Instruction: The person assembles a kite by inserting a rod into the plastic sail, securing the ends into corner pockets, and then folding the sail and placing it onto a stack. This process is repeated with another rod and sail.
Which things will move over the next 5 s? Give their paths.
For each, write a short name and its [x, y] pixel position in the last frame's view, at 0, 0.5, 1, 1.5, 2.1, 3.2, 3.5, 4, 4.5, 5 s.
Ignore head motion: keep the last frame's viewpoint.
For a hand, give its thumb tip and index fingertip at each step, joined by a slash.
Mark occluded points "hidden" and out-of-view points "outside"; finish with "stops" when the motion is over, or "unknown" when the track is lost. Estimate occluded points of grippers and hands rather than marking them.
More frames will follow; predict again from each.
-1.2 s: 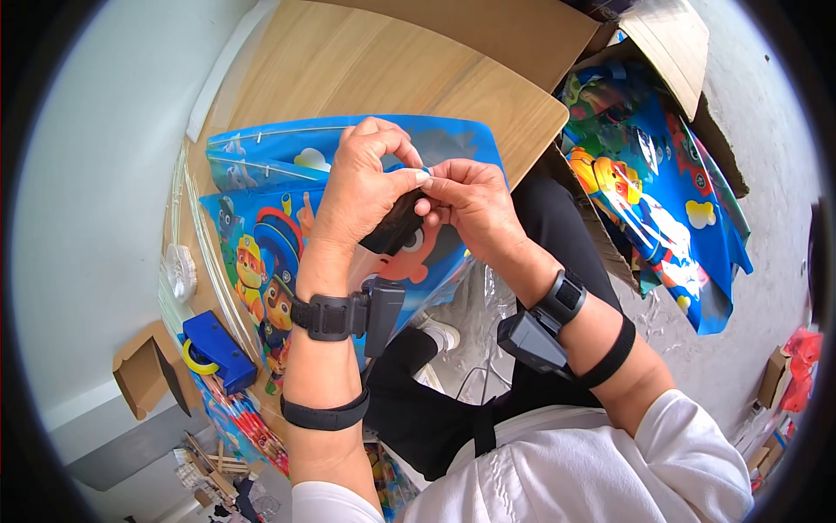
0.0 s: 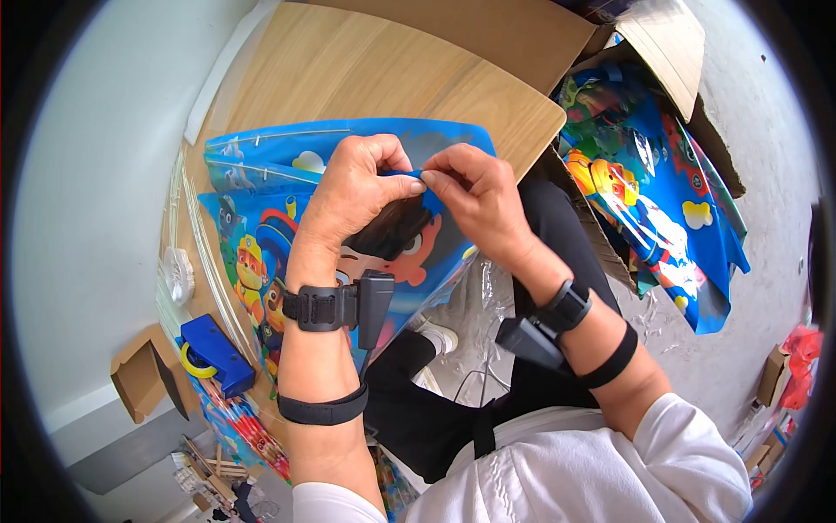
blue cartoon-printed kite: [342, 265] [343, 264] [344, 265] [343, 263] [334, 267] [141, 382] [163, 395] [222, 434] stops
left hand: [419, 184]/[405, 178] [423, 189]/[397, 172] [425, 190]/[396, 167] [413, 187]/[385, 167] [410, 193]/[387, 176] [148, 420]/[141, 422] [181, 457]/[169, 455] [228, 429]/[226, 430] [243, 334]/[231, 338] [236, 337]/[234, 334]
right hand: [432, 178]/[436, 171] [438, 178]/[432, 161] [430, 183]/[429, 177] [416, 180]/[420, 186] [409, 179]/[417, 191] [386, 242]/[379, 232] [388, 241]/[380, 235] [388, 239]/[380, 235] [382, 243]/[376, 239] unknown

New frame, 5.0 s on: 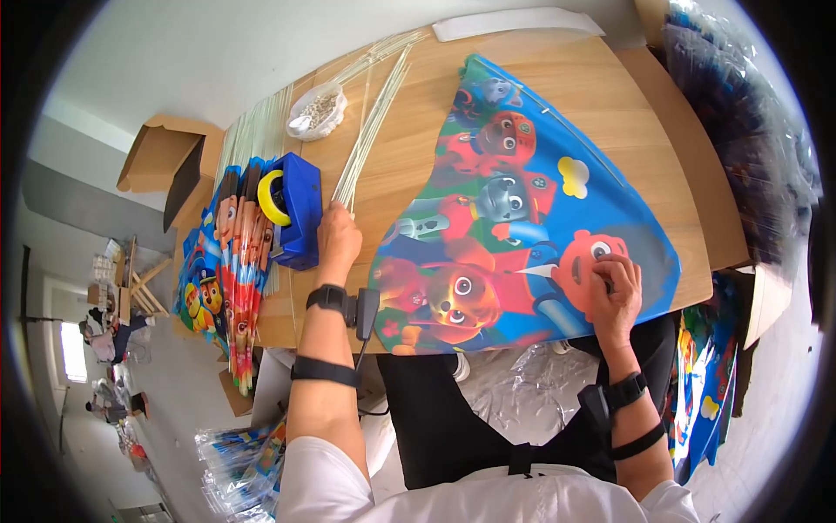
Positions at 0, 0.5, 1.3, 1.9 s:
thin white kite rod: hidden [534, 279] [547, 283] [562, 280]
left hand: [346, 218]/[345, 212] [399, 309]/[405, 306] [406, 303]/[412, 298] [423, 298]/[423, 297]

